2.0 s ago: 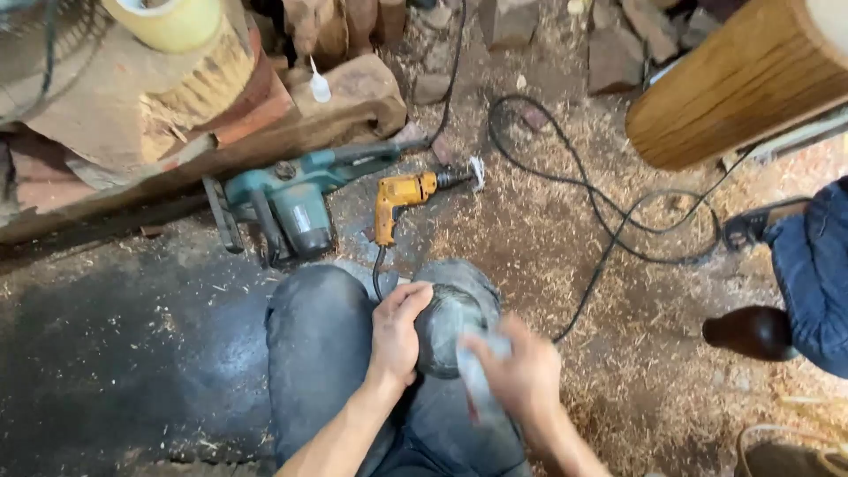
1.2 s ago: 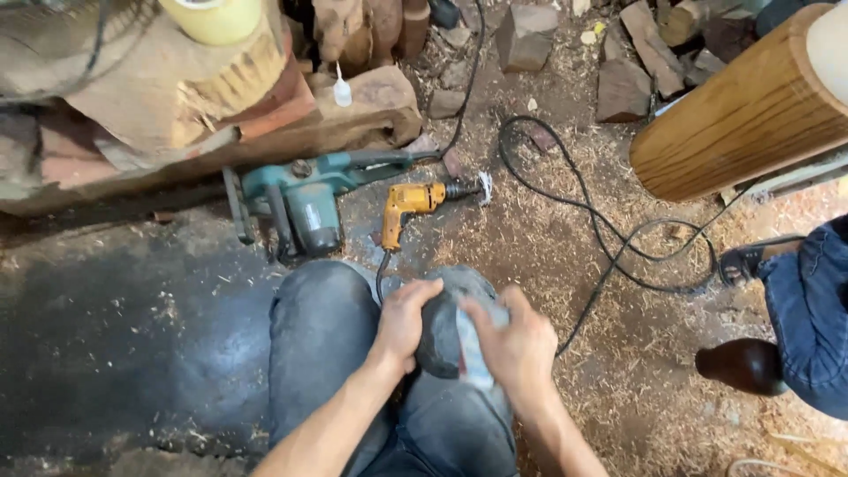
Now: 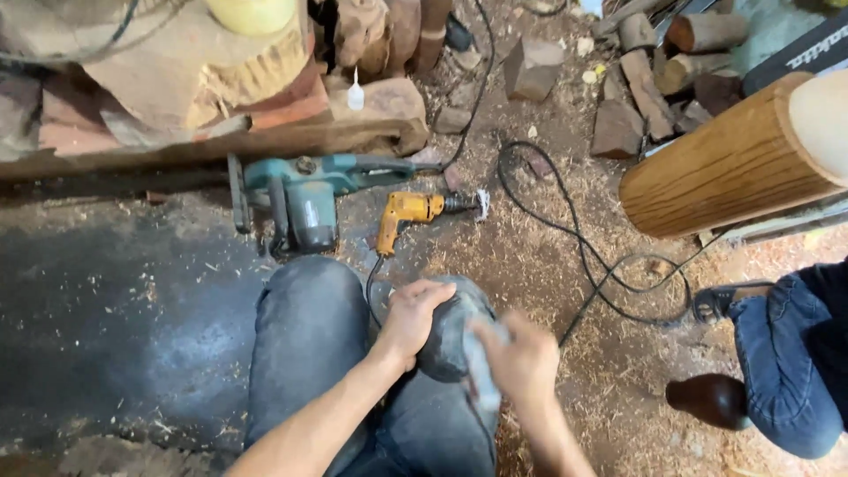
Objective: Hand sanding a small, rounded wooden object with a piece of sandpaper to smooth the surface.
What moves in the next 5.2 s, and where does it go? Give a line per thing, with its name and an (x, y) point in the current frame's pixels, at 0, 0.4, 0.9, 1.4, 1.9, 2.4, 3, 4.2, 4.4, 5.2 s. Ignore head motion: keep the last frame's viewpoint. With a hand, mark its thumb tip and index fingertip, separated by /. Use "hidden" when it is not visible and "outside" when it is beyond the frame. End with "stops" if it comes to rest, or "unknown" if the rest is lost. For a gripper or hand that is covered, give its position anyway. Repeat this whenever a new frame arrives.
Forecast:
folded piece of sandpaper: (482, 360) (488, 348) (478, 388) (472, 365) (463, 392) (502, 406) (469, 364) (463, 386) (460, 381) (470, 353)
left hand: (452, 284)/(460, 295) (461, 287)/(466, 302) (453, 295)/(457, 294) (449, 299)/(458, 298) (437, 298)/(443, 294) (420, 307)/(412, 282) (442, 326)/(436, 298) (437, 300)/(446, 289) stops
right hand: (470, 326)/(505, 351) (481, 306)/(522, 339) (465, 353)/(494, 367) (463, 330)/(493, 345) (457, 356)/(482, 373) (501, 364)/(497, 375) (458, 326)/(488, 357) (455, 352)/(484, 364) (454, 345)/(486, 368) (454, 313)/(490, 336)

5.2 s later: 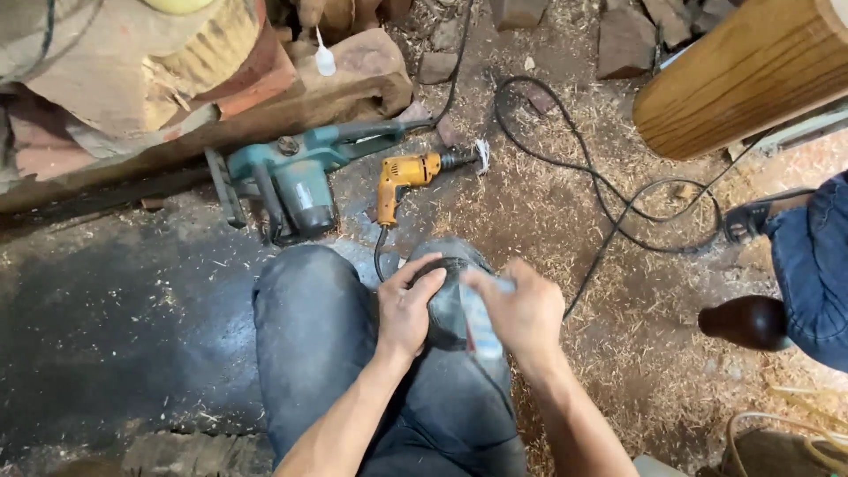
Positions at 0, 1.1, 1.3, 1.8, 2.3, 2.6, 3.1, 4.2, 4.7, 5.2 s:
dark rounded wooden piece: (448, 305) (419, 286) (411, 282) (417, 281) (405, 278) (388, 264) (393, 253) (411, 261) (406, 256) (405, 255)
folded piece of sandpaper: (481, 315) (470, 250) (443, 294) (438, 265) (439, 262) (437, 253) (436, 239) (436, 239) (436, 256) (430, 279)
left hand: (441, 268)/(441, 252) (416, 270)/(400, 241) (398, 257)/(388, 245) (402, 240)/(405, 230) (393, 244)/(392, 228) (376, 226)/(375, 235) (384, 257)/(369, 215) (391, 239)/(385, 215) stops
right hand: (459, 278)/(500, 295) (474, 261)/(466, 242) (434, 331)/(425, 299) (430, 309)/(420, 274) (423, 296)/(421, 264) (412, 283)/(412, 257) (423, 263)/(418, 237) (439, 256)/(428, 241) (435, 268)/(434, 241) (436, 297)/(426, 280)

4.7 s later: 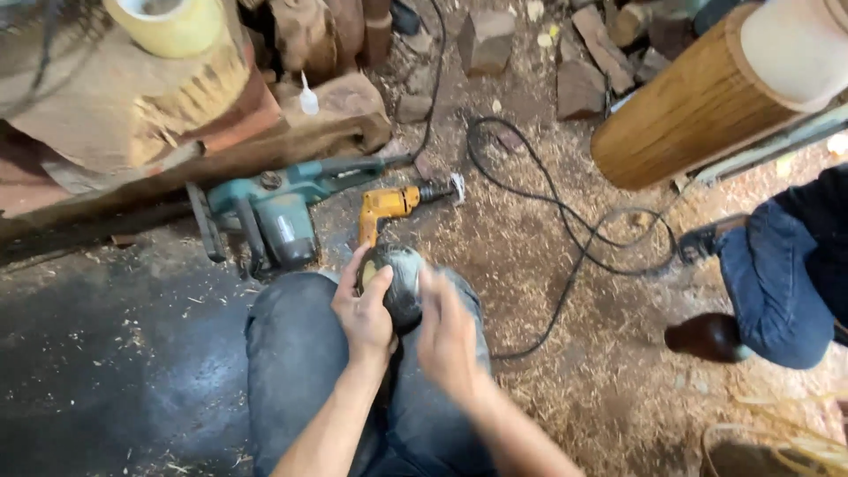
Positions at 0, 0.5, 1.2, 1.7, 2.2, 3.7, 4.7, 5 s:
folded piece of sandpaper: (427, 285) (422, 307) (426, 267) (426, 276) (423, 317) (434, 318) (436, 285) (432, 288)
left hand: (386, 269)/(371, 247) (386, 271)/(369, 246) (391, 270)/(374, 247) (388, 266)/(367, 245) (385, 273)/(372, 247) (397, 256)/(399, 250) stops
right hand: (426, 297)/(424, 271) (428, 325)/(418, 309) (431, 274)/(426, 267) (430, 284)/(420, 271) (423, 332)/(422, 298) (434, 342)/(427, 311) (436, 310)/(429, 283) (432, 314)/(427, 286)

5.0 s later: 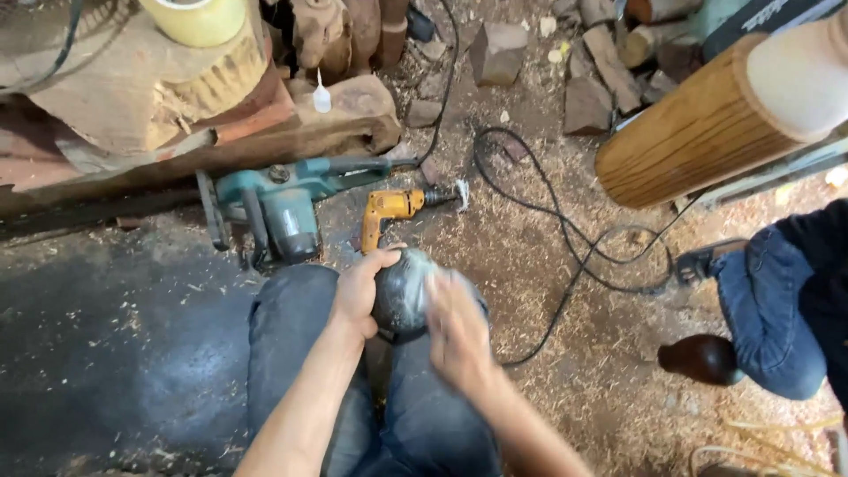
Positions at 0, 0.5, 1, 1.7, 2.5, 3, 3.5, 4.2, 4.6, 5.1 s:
dark rounded wooden piece: (403, 293) (402, 290) (399, 288) (400, 286) (394, 285) (396, 284) (411, 296) (428, 319) (424, 304) (415, 286)
folded piece of sandpaper: (435, 286) (418, 303) (435, 272) (425, 308) (424, 301) (429, 279) (508, 365) (506, 331) (445, 353) (449, 297)
left hand: (395, 254)/(403, 247) (386, 274)/(381, 250) (392, 280)/(378, 252) (392, 278)/(378, 252) (382, 273)/(369, 248) (387, 275)/(373, 250) (380, 271)/(402, 248) (426, 288)/(438, 276) (419, 252)/(424, 255) (435, 253)/(431, 250)
right hand: (432, 311)/(430, 284) (415, 327)/(422, 292) (436, 290)/(436, 260) (426, 337)/(428, 303) (426, 319)/(422, 290) (429, 306)/(434, 273) (510, 361)/(509, 366) (498, 329)/(494, 306) (454, 356)/(434, 320) (439, 327)/(430, 294)

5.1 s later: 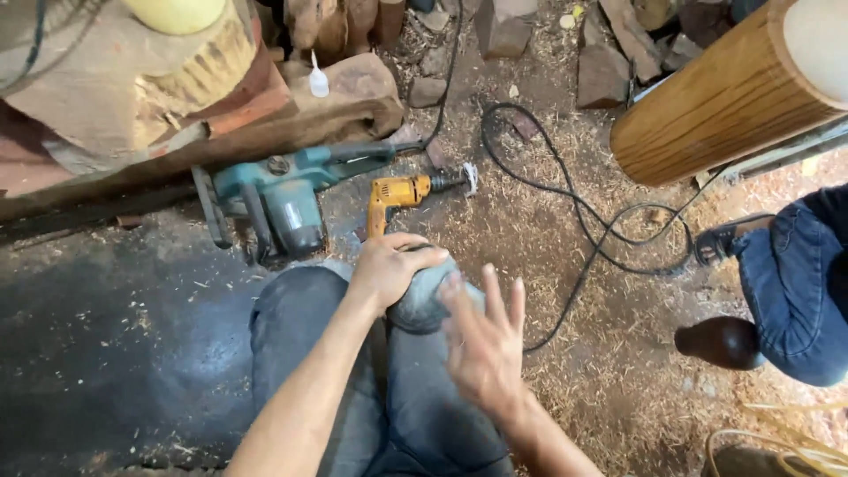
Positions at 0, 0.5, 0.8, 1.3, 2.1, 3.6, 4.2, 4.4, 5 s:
dark rounded wooden piece: (423, 289) (423, 289) (427, 290) (431, 287) (435, 285) (434, 283) (447, 282) stops
folded piece of sandpaper: (458, 299) (455, 294) (458, 288) (455, 326) (461, 310) (475, 280) (510, 278) (487, 278) (493, 263)
left hand: (442, 254)/(438, 249) (440, 246)/(438, 246) (435, 243)/(440, 240) (427, 236)/(430, 239) (431, 235)/(435, 234) (433, 236)/(439, 236) (447, 238)/(450, 239) (448, 234)/(452, 232) (450, 238)/(448, 255)
right hand: (449, 331)/(439, 297) (433, 315)/(436, 273) (429, 310)/(440, 267) (430, 339)/(437, 295) (433, 315)/(443, 268) (435, 321)/(453, 279) (488, 277)/(483, 254) (462, 312)/(458, 281) (471, 294)/(469, 260)

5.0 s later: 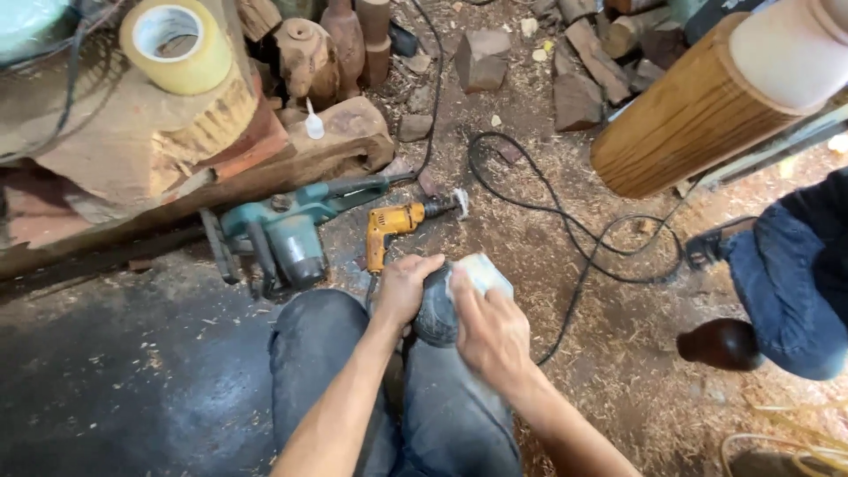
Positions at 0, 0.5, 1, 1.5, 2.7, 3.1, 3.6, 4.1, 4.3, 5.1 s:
folded piece of sandpaper: (482, 280) (483, 312) (470, 341) (470, 336) (478, 299) (458, 275) (465, 342) (467, 297) (475, 310) (477, 319)
left hand: (441, 259)/(441, 275) (431, 265)/(435, 265) (425, 289)/(415, 278) (422, 289)/(416, 277) (437, 282)/(433, 269) (432, 278)/(437, 270) (433, 276)/(438, 270) (438, 277)/(446, 273) stops
right hand: (464, 310)/(460, 278) (467, 338)/(461, 310) (461, 360)/(463, 318) (477, 343)/(469, 315) (472, 309)/(468, 286) (457, 310)/(451, 275) (457, 362)/(442, 333) (452, 327)/(443, 308) (459, 340)/(451, 312) (461, 342)/(458, 312)

